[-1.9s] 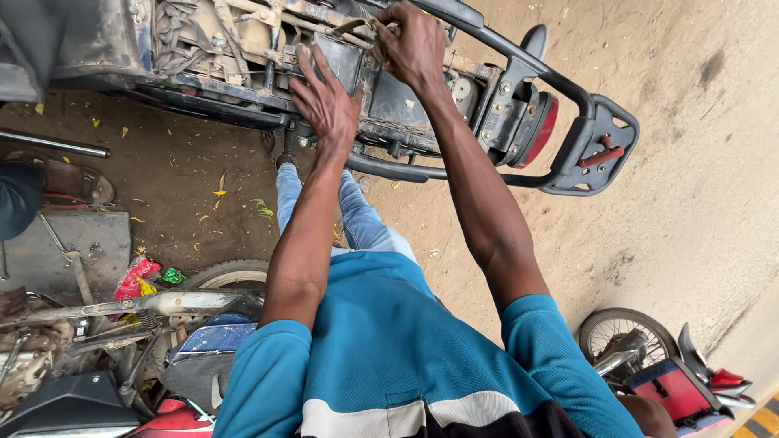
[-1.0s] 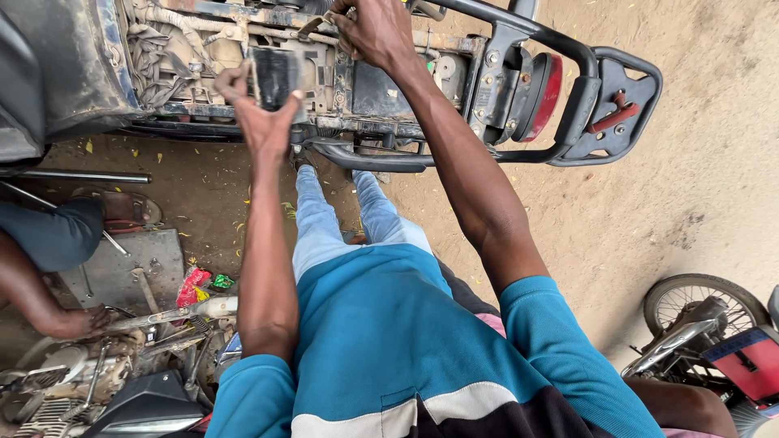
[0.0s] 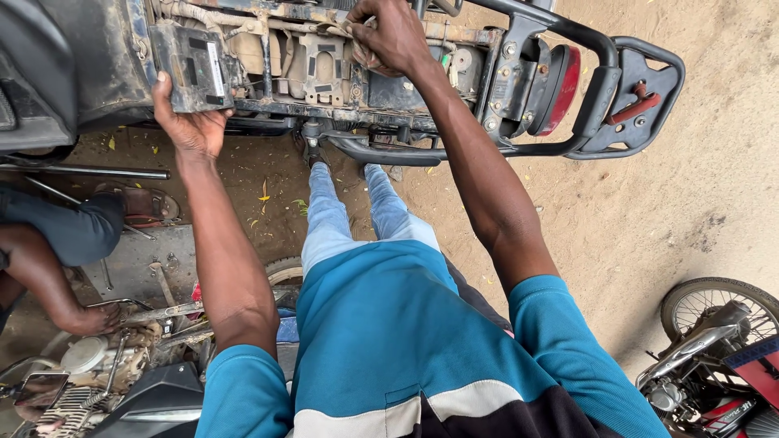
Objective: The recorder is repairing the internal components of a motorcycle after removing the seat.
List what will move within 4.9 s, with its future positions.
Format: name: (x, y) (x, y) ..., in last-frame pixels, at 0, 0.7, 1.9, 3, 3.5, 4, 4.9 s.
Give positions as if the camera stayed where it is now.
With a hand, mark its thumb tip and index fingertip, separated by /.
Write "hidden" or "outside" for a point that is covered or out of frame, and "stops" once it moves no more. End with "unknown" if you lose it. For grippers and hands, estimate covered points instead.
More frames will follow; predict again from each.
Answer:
black rectangular electronic module: (192, 68) (211, 73) (198, 58) stops
dirty red-striped rag: (365, 51) (213, 39) (331, 42) (331, 82) (325, 91) (338, 95) (322, 56)
brown rubber retaining strap: (331, 27) hidden (274, 1) stops
left hand: (163, 81)/(194, 54) (184, 73)/(217, 61) (161, 63)/(205, 50) (159, 56)/(207, 48) (162, 57)/(207, 47) (163, 58)/(209, 50) (162, 59)/(202, 49)
right hand: (353, 28)/(353, 20) (219, 38)/(228, 2) (344, 76)/(326, 59) (334, 86)/(339, 89) (326, 101)/(324, 100) (330, 93)/(347, 91) (345, 72)/(336, 49)

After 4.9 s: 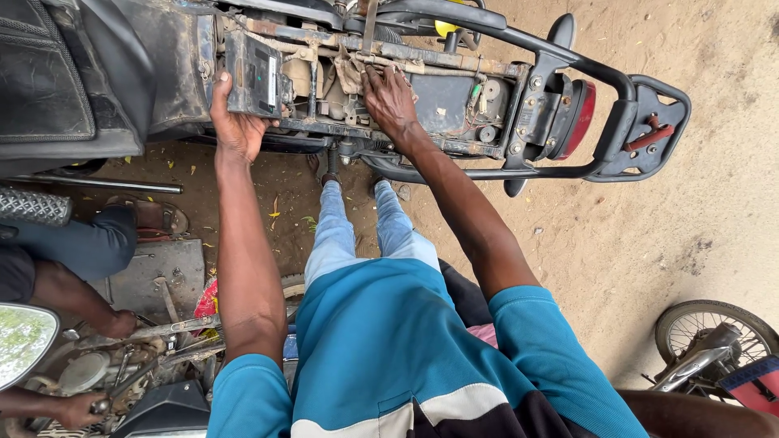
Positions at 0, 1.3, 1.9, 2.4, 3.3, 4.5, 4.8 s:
black rectangular electronic module: (254, 75) (263, 76) (284, 78) (325, 79) (347, 85) (342, 88) (356, 105)
dirty red-striped rag: (354, 75) (373, 104) (380, 125) (377, 135) (385, 163) (387, 165) (395, 156)
left hand: (225, 76)/(255, 67) (236, 73)/(258, 61) (258, 76)/(256, 63) (317, 81)/(280, 62) (357, 97)/(301, 74) (363, 104)/(314, 75) (357, 111)/(312, 82)
right hand: (375, 90)/(367, 69) (386, 112)/(381, 110) (385, 119)/(392, 123) (379, 123)/(375, 121) (394, 155)/(389, 143) (394, 156)/(390, 146) (400, 136)/(393, 122)

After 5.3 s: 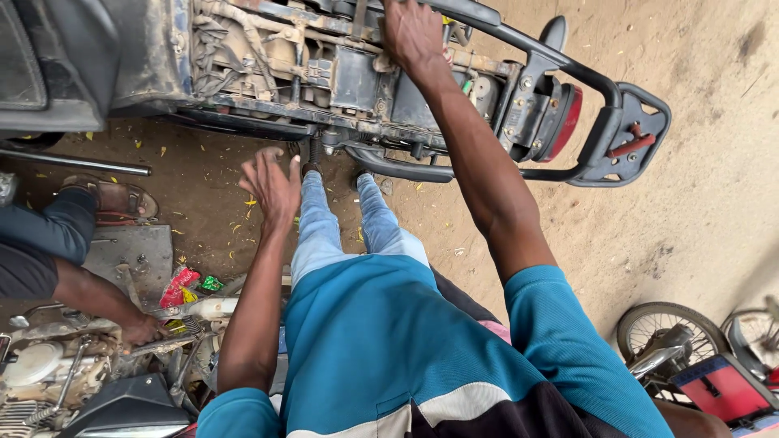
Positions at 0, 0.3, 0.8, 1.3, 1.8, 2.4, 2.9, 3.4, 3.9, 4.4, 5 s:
dirty red-striped rag: (389, 61) (394, 57) (402, 85) (380, 106) (377, 115) (381, 124) (437, 115) (443, 110) (447, 104) (453, 97) (441, 96)
brown rubber retaining strap: (360, 17) (353, 14) (345, 54) (332, 88) (338, 92) (334, 99) (336, 103) (319, 105) (306, 113) (314, 113) (330, 112)
left hand: (297, 162)/(280, 153) (288, 172)/(277, 167) (293, 169)/(288, 166) (361, 102)/(363, 98) (360, 104)/(362, 95) (351, 116)/(356, 108) (336, 124)/(337, 123) (333, 130)/(334, 127) (334, 130)/(335, 127) (334, 130)/(336, 128) (358, 122)/(359, 117)
right hand: (392, 18)/(391, 3) (381, 11)/(392, 5) (398, 59)/(393, 50) (379, 92)/(380, 81) (378, 102)/(374, 94) (377, 107)/(383, 102) (366, 112)/(381, 102) (369, 103)/(387, 96) (375, 98)/(392, 97) (380, 97)/(401, 101) (389, 109)/(405, 116)

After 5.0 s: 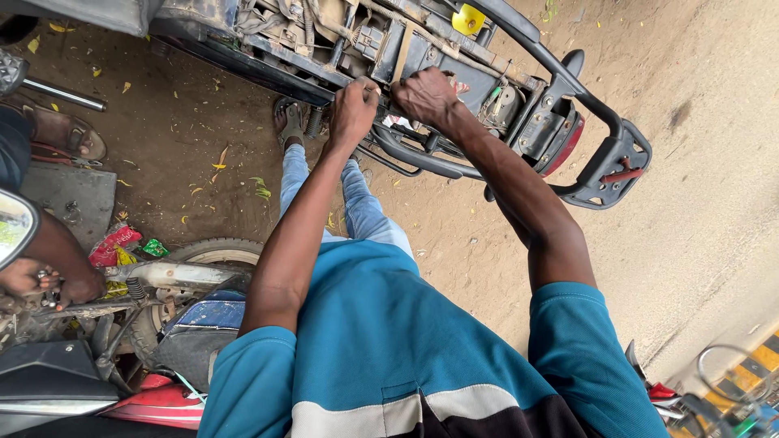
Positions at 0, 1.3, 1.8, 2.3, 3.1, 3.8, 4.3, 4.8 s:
dirty red-striped rag: (456, 86) (445, 58) (432, 49) (425, 54) (429, 50) (421, 69) (450, 90) (446, 95)
brown rubber retaining strap: (402, 52) (421, 25) (413, 16) (411, 20) (412, 22) (402, 35) (395, 53) (395, 53)
left hand: (373, 93)/(374, 88) (374, 39)/(382, 6) (381, 46)/(385, 25) (376, 39)/(385, 19) (372, 32)/(383, 20) (376, 3)/(373, 13) (367, 45)/(369, 25) (350, 79)/(352, 67)
right hand: (403, 88)/(417, 99) (437, 36)/(448, 39) (431, 17)/(436, 14) (423, 21)/(427, 20) (431, 21)/(433, 17) (420, 40)/(423, 40) (399, 88)/(399, 86) (386, 89)/(393, 86)

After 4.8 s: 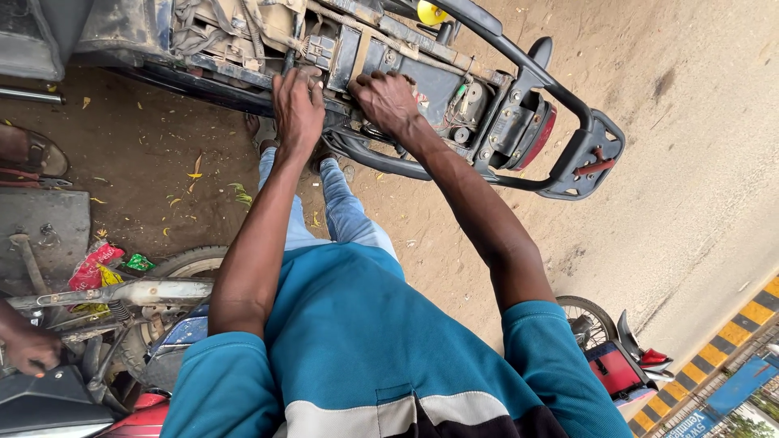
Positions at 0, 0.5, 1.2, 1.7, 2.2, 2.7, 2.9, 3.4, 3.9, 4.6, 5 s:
dirty red-striped rag: (419, 96) (398, 80) (362, 52) (349, 8) (351, 44) (343, 21) (340, 21) (354, 78) (329, 39) (345, 41) (324, 40)
brown rubber retaining strap: (362, 55) (360, 56) (353, 25) stops
left hand: (315, 87)/(316, 74) (331, 95)/(351, 75) (326, 102)/(342, 79) (325, 103)/(341, 76) (322, 104)/(337, 80) (322, 106)/(333, 81) (315, 100)/(323, 83) (305, 105)/(319, 81) (301, 102)/(307, 86) (367, 59)/(329, 25) (327, 20)/(315, 20)
right hand: (355, 94)/(362, 90) (357, 98)/(361, 83) (366, 77)/(359, 63) (360, 35)/(357, 23) (364, 64)/(351, 57) (341, 42)/(346, 14) (347, 54)/(336, 13) (358, 80)/(348, 62) (337, 70)/(330, 33) (352, 60)/(329, 58) (394, 88)/(355, 93)

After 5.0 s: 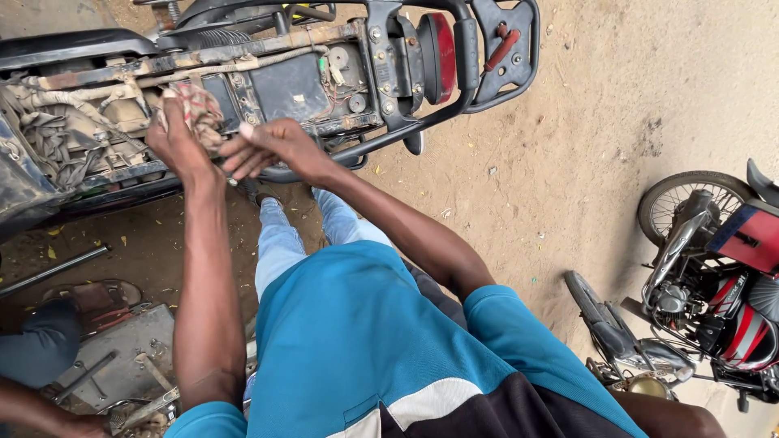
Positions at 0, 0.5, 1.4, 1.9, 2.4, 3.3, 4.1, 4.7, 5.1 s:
dirty red-striped rag: (195, 113) (235, 116) (270, 80) (281, 74) (354, 108) (368, 121) (426, 95) (358, 97) (318, 117)
left hand: (180, 97)/(182, 101) (218, 86)/(222, 84) (265, 109)/(266, 64) (282, 103)/(271, 72) (363, 115)/(346, 88) (372, 125)/(367, 115) (380, 182)/(375, 153) (340, 171)/(324, 144) (310, 141)/(300, 130)
right hand: (250, 126)/(228, 146) (282, 102)/(266, 117) (497, 24)/(514, 2) (527, 7)/outside (374, 76)/(341, 55) (391, 122)/(361, 118) (439, 63)/(424, 75) (402, 74)/(362, 76) (341, 116)/(331, 108)

